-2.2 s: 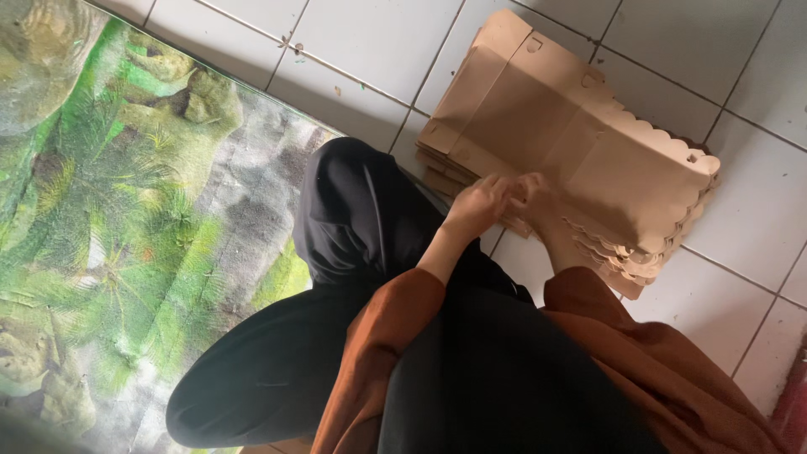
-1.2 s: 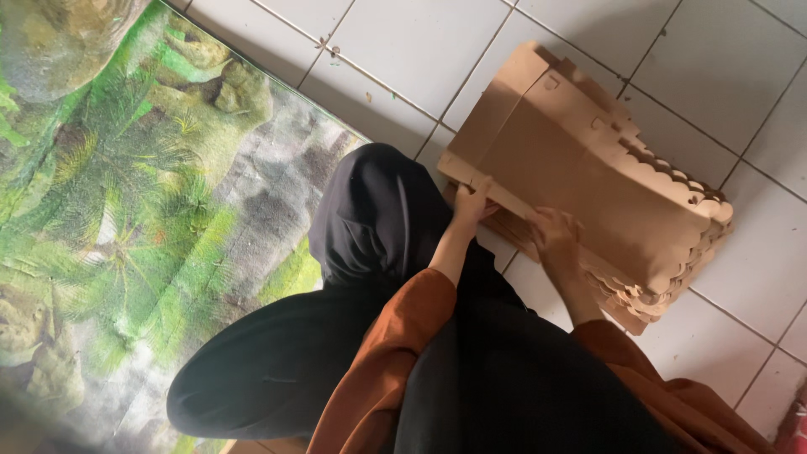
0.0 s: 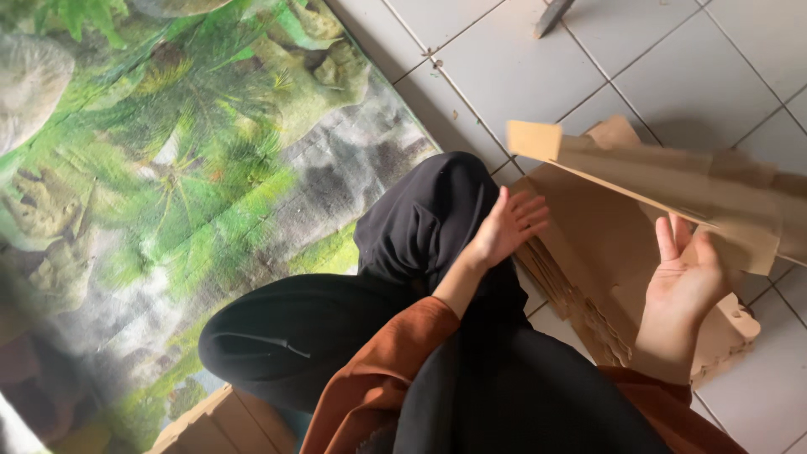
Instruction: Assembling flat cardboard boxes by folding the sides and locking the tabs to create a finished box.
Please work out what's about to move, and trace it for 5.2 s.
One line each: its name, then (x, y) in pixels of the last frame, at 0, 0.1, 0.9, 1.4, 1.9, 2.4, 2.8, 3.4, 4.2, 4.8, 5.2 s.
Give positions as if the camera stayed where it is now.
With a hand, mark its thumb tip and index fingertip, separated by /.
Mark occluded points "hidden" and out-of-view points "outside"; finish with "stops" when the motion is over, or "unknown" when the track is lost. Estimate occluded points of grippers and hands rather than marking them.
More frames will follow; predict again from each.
brown scalloped cardboard box blank: (700, 192) (672, 163) (330, 168) (248, 135) (246, 140) (241, 144) (223, 144) (228, 136) (238, 133) (239, 132) (233, 132)
left hand: (502, 189)/(529, 192) (471, 173)/(518, 178) (277, 251)/(276, 241) (281, 226)/(253, 233) (282, 243)/(276, 259) (282, 260)/(276, 265) (266, 258)/(267, 258) (287, 242)/(284, 250) (309, 262)/(297, 226) (306, 261)/(296, 226) (311, 239)/(288, 219)
right hand: (698, 236)/(720, 216) (679, 224)/(689, 215) (378, 141)/(387, 129) (340, 135)/(359, 132) (365, 167)/(369, 158) (363, 180)/(366, 171) (327, 217)/(320, 190) (352, 217)/(332, 198) (369, 216)/(341, 196) (367, 218)/(341, 197) (333, 202)/(325, 183)

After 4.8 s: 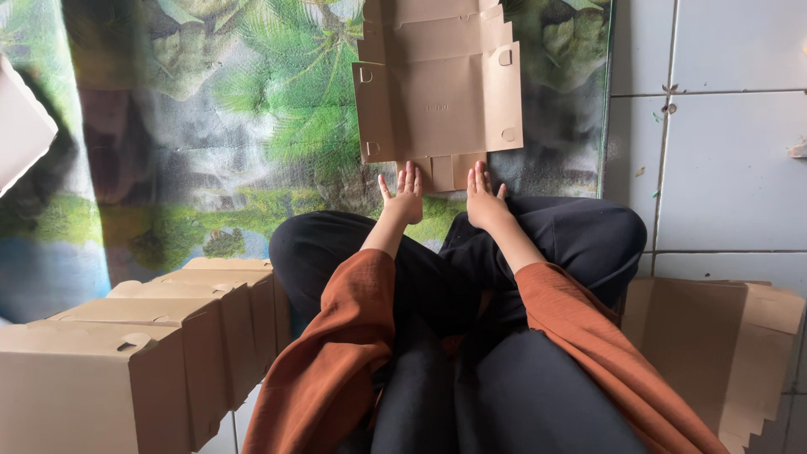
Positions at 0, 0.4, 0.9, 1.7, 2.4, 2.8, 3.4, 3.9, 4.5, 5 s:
brown scalloped cardboard box blank: (435, 45) (434, 45) (435, 49) (433, 47) (432, 76) (429, 70) stops
left hand: (405, 212)/(416, 171) (424, 196)/(416, 162) (441, 186)/(442, 181) (417, 204)/(414, 160) (412, 181)/(411, 176) (412, 171)/(403, 164) (441, 190)/(450, 159) (440, 197)/(450, 159) (419, 199)/(416, 165) (423, 210)/(415, 167)
right hand: (484, 212)/(473, 173) (473, 182)/(478, 158) (458, 193)/(448, 184) (463, 192)/(456, 166) (501, 168)/(510, 169) (471, 181)/(456, 164) (476, 195)/(453, 157) (473, 189)/(453, 157) (496, 197)/(487, 154) (496, 194)/(491, 155)

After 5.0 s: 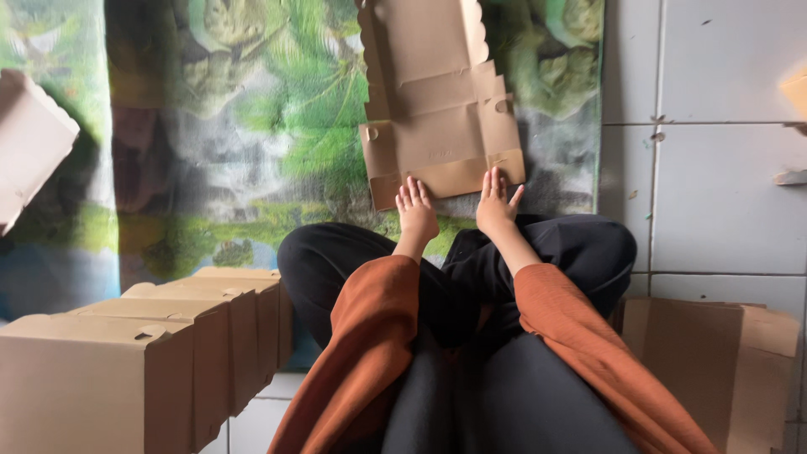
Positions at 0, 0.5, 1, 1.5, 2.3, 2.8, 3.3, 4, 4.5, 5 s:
brown scalloped cardboard box blank: (432, 96) (436, 103) (436, 103) (446, 120) (396, 146) (403, 140) (411, 152) stops
left hand: (425, 225)/(418, 184) (398, 205)/(385, 176) (393, 205)/(374, 195) (456, 240)/(456, 239) (437, 228)/(434, 201) (404, 216)/(408, 194) (426, 220)/(435, 209) (453, 217)/(462, 196) (444, 224)/(461, 196) (443, 225)/(460, 196)
right hand: (494, 210)/(489, 174) (490, 219)/(480, 228) (489, 236)/(480, 245) (464, 202)/(490, 203) (459, 213)/(463, 203) (474, 203)/(466, 200) (476, 191)/(482, 182) (475, 216)/(468, 182) (477, 219)/(470, 191) (486, 220)/(487, 187)

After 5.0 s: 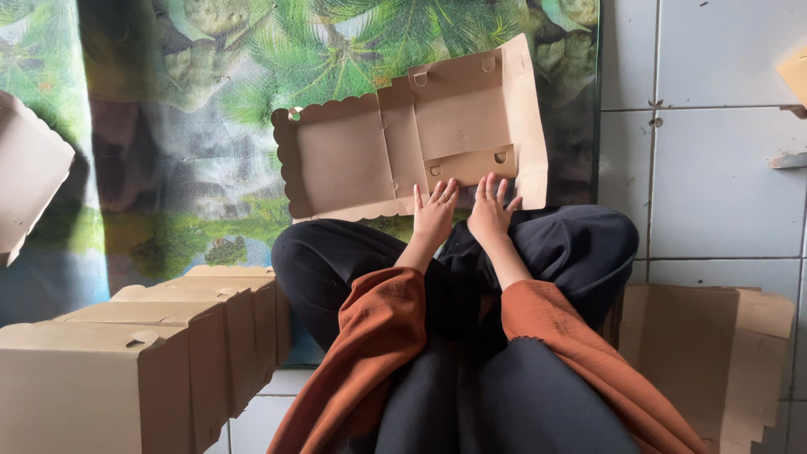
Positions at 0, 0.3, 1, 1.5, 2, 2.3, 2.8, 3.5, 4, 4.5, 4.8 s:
brown scalloped cardboard box blank: (406, 140) (406, 139) (407, 138) (409, 139) (429, 146) (453, 153) (446, 152) (449, 145) (450, 145) (457, 139) (483, 127)
left hand: (440, 218)/(456, 188) (443, 217)/(456, 188) (438, 219)/(458, 187) (442, 220)/(460, 189) (420, 220)/(415, 200) (427, 229)/(426, 207) (428, 237)/(434, 214) (440, 225)/(449, 205) (440, 230)/(449, 205) (435, 238)/(446, 198) (434, 231)/(443, 198)
right hand: (484, 212)/(484, 178) (484, 209)/(482, 178) (490, 199)/(501, 170) (491, 203)/(503, 170) (515, 200)/(527, 169) (533, 199)/(543, 161) (486, 228)/(468, 218) (478, 223)/(456, 195) (477, 225)/(465, 203) (483, 222)/(473, 196) (504, 209)/(503, 177)

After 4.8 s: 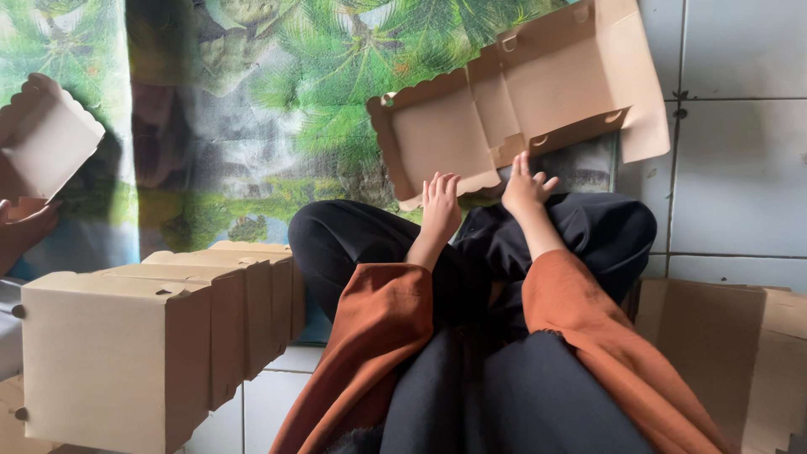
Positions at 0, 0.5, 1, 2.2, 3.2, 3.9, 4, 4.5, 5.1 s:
brown scalloped cardboard box blank: (501, 106) (518, 93) (515, 91) (518, 91) (520, 91) (521, 94) (525, 95) (525, 99) (527, 75)
left hand: (448, 209)/(458, 176) (438, 205)/(432, 192) (427, 211)/(428, 188) (453, 206)/(444, 188) (461, 206)/(469, 179) (463, 229)/(468, 179) (454, 215)/(459, 175) (434, 180)/(415, 177) (454, 207)/(451, 204)
right hand: (519, 189)/(519, 159) (496, 205)/(482, 208) (482, 209)/(456, 184) (479, 208)/(455, 177) (490, 198)/(477, 167) (511, 187)/(511, 155) (509, 186)/(512, 157) (461, 195)/(481, 187) (478, 196)/(495, 182)

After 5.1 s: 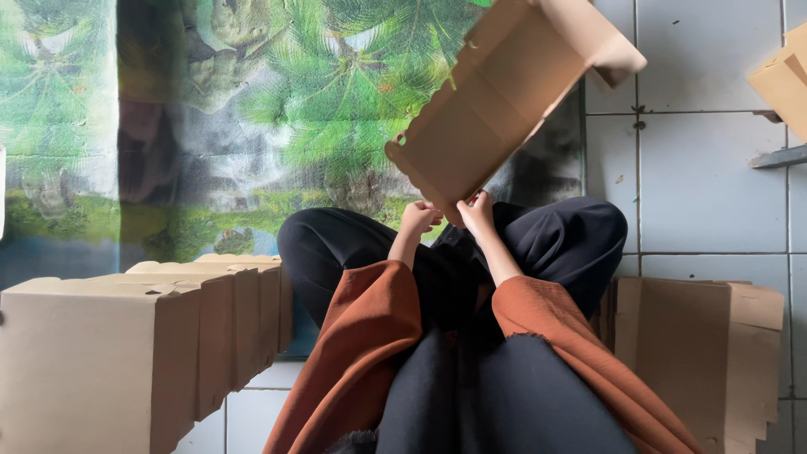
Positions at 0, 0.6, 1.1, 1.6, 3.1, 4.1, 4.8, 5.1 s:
brown scalloped cardboard box blank: (502, 91) (425, 90) (427, 90) (424, 85) (429, 90) (435, 100) stops
left hand: (440, 214)/(437, 211) (435, 200)/(393, 208) (404, 202)/(399, 196) (407, 186)/(402, 188) (415, 194)/(403, 190) (445, 200)/(448, 190) (458, 220)/(456, 186) (458, 220)/(456, 185)
right hand: (461, 203)/(477, 191) (490, 174)/(496, 169) (490, 191)/(488, 182) (472, 174)/(477, 172) (470, 198)/(462, 179) (468, 188)/(490, 172) (472, 218)/(471, 186) (474, 221)/(469, 187)

